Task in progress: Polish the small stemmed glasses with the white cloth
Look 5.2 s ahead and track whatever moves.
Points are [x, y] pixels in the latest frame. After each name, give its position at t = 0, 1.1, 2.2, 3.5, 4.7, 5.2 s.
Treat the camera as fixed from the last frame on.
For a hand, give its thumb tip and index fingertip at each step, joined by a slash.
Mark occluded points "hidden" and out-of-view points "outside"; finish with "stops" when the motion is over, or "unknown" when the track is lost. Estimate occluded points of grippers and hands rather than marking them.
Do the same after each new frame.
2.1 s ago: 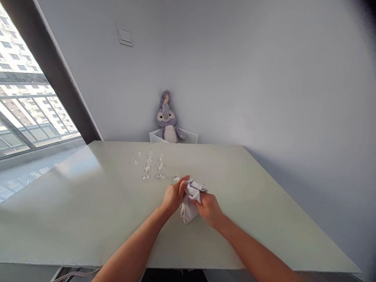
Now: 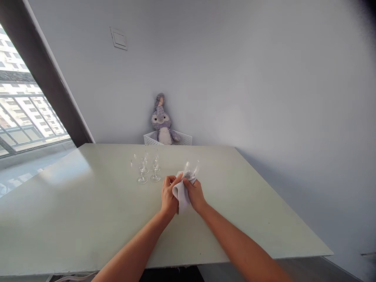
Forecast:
white cloth: [182, 193] [181, 197] [178, 214] [191, 205] [200, 220] [207, 229]
small clear stemmed glass: [189, 172] [171, 176] [211, 160] [215, 155] stops
small clear stemmed glass: [156, 169] [156, 169] [156, 169] [157, 169] [164, 171] [164, 171]
right hand: [184, 179]/[181, 181] [181, 184]/[179, 183] [209, 162]/[208, 166] [187, 186]/[195, 193] [201, 198]/[202, 206] [207, 197]/[208, 205]

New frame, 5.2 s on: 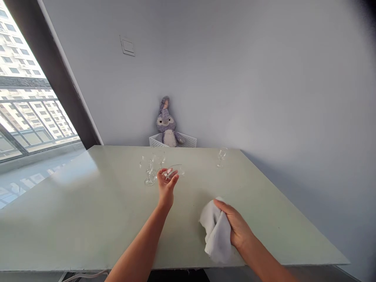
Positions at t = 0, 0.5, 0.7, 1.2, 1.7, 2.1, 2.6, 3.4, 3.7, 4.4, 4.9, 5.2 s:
white cloth: [216, 230] [214, 189] [191, 184] [190, 201] [198, 203] [199, 200] [208, 218] [205, 189] [183, 198] [189, 192] [198, 196] [196, 211]
small clear stemmed glass: [172, 172] [176, 175] [179, 176] [187, 182] [192, 184] [192, 188] [194, 196] [194, 187] [190, 174] [181, 182] [185, 183] [174, 171]
left hand: [176, 175]/[167, 171] [182, 179]/[173, 169] [185, 181]/[178, 170] [191, 188]/[189, 173] [192, 189]/[195, 178] [188, 186]/[193, 182] [185, 200]/[186, 200] [189, 196]/[188, 196] [190, 187]/[189, 190] [189, 183]/[179, 173] [184, 183]/[180, 172] [181, 176]/[172, 164]
right hand: [216, 199]/[217, 207] [215, 186]/[213, 185] [190, 188]/[190, 177] [194, 186]/[191, 185] [200, 190]/[196, 192] [199, 202]/[198, 204] [207, 204]/[203, 204] [200, 166]/[197, 176] [192, 179]/[185, 178] [190, 189]/[190, 187] [200, 190]/[194, 192] [199, 187]/[202, 181]

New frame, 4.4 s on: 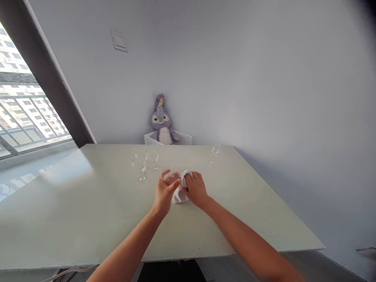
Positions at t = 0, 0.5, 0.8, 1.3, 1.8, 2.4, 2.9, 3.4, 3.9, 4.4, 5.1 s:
white cloth: [182, 189] [189, 192] [188, 207] [188, 207] [188, 207] [188, 207] [188, 210] [196, 200] [201, 180] [184, 193] [182, 191]
small clear stemmed glass: [172, 179] [175, 179] [164, 168] [222, 161] [225, 155] stops
small clear stemmed glass: [155, 161] [155, 161] [155, 161] [155, 161] [155, 161] [155, 161] [155, 159] [164, 159] [178, 173] [178, 174] [181, 176]
left hand: [180, 180]/[172, 171] [175, 180]/[172, 169] [173, 173]/[164, 162] [177, 185]/[177, 172] [175, 189]/[177, 182] [165, 180]/[164, 176] [151, 162]/[151, 165] [156, 157]/[162, 159] [179, 173]/[175, 170] [178, 172]/[178, 171] [183, 176]/[181, 168]
right hand: [183, 186]/[183, 184] [192, 186]/[186, 188] [191, 184]/[194, 178] [215, 168]/[214, 170] [222, 161]/[223, 163] [227, 166]/[231, 165] [183, 189]/[180, 182] [197, 179]/[192, 175] [203, 171]/[206, 159] [186, 182]/[181, 174] [185, 187]/[182, 188]

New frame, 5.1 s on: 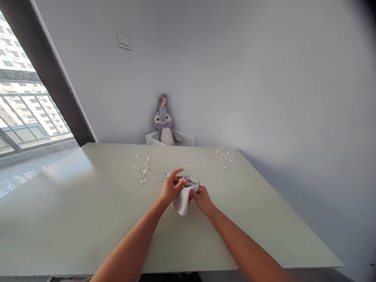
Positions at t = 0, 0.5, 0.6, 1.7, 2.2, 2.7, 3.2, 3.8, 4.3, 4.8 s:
white cloth: [184, 197] [183, 192] [186, 191] [195, 190] [190, 178] [191, 186] [194, 189] [198, 190] [180, 213] [180, 224]
small clear stemmed glass: [183, 179] [182, 181] [183, 179] [190, 179] [188, 181] [192, 174] [185, 177] [181, 176] [170, 169] [200, 174]
left hand: [185, 180]/[184, 171] [182, 177]/[184, 170] [184, 178]/[187, 172] [183, 184]/[185, 180] [185, 187]/[184, 191] [189, 188]/[192, 194] [190, 181]/[185, 173] [183, 177]/[181, 169] [178, 176]/[168, 166] [196, 191]/[187, 172]
right hand: [187, 192]/[184, 193] [184, 196]/[183, 197] [188, 190]/[186, 193] [200, 178]/[195, 186] [187, 189]/[184, 185] [194, 181]/[190, 176] [190, 183]/[191, 184] [192, 183]/[192, 185] [179, 196]/[177, 204] [192, 180]/[191, 181]

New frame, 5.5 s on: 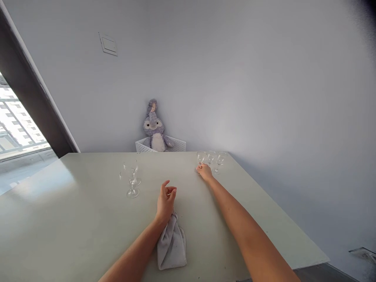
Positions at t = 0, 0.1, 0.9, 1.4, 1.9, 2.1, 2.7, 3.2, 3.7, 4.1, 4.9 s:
white cloth: [172, 244] [172, 244] [172, 244] [168, 240] [183, 203] [194, 205] [173, 206] [180, 202] [176, 201] [174, 203] [181, 210]
small clear stemmed glass: [132, 183] [132, 183] [132, 183] [130, 183] [144, 175] [159, 175] [172, 185] [175, 185] stops
left hand: [175, 189]/[171, 182] [175, 189]/[171, 182] [136, 186]/[136, 187] [117, 187]/[125, 186] [136, 172]/[142, 175] [154, 172]/[155, 171] [172, 185]/[170, 180] [177, 193]/[178, 178] [175, 189]/[177, 179] [172, 187]/[174, 179] [175, 190]/[176, 177]
right hand: [198, 169]/[198, 169] [202, 172]/[201, 172] [201, 183]/[200, 186] [156, 236]/[167, 229] [191, 182]/[187, 186] [200, 178]/[201, 184] [177, 199]/[176, 183] [185, 195]/[182, 189] [180, 197]/[176, 197] [178, 203]/[175, 200] [181, 198]/[178, 196]

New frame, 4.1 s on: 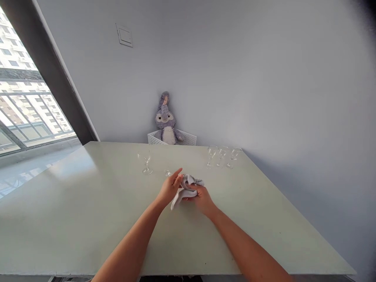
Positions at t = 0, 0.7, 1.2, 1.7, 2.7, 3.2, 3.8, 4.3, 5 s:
white cloth: [186, 190] [193, 198] [189, 195] [195, 189] [207, 181] [194, 182] [197, 189] [197, 179] [168, 206]
small clear stemmed glass: [183, 180] [185, 178] [186, 179] [190, 180] [196, 180] [200, 169] [188, 184] [181, 175] [188, 184]
left hand: [183, 178]/[184, 170] [185, 180]/[187, 168] [186, 179]/[189, 172] [186, 185]/[183, 186] [190, 187]/[188, 189] [188, 185]/[192, 187] [197, 195]/[193, 178] [183, 181]/[181, 168] [194, 189]/[187, 172]
right hand: [188, 193]/[185, 190] [191, 188]/[188, 186] [189, 190]/[185, 187] [196, 189]/[193, 187] [211, 170]/[203, 176] [196, 178]/[193, 177] [193, 194]/[193, 192] [201, 175]/[193, 175] [190, 185]/[188, 181]

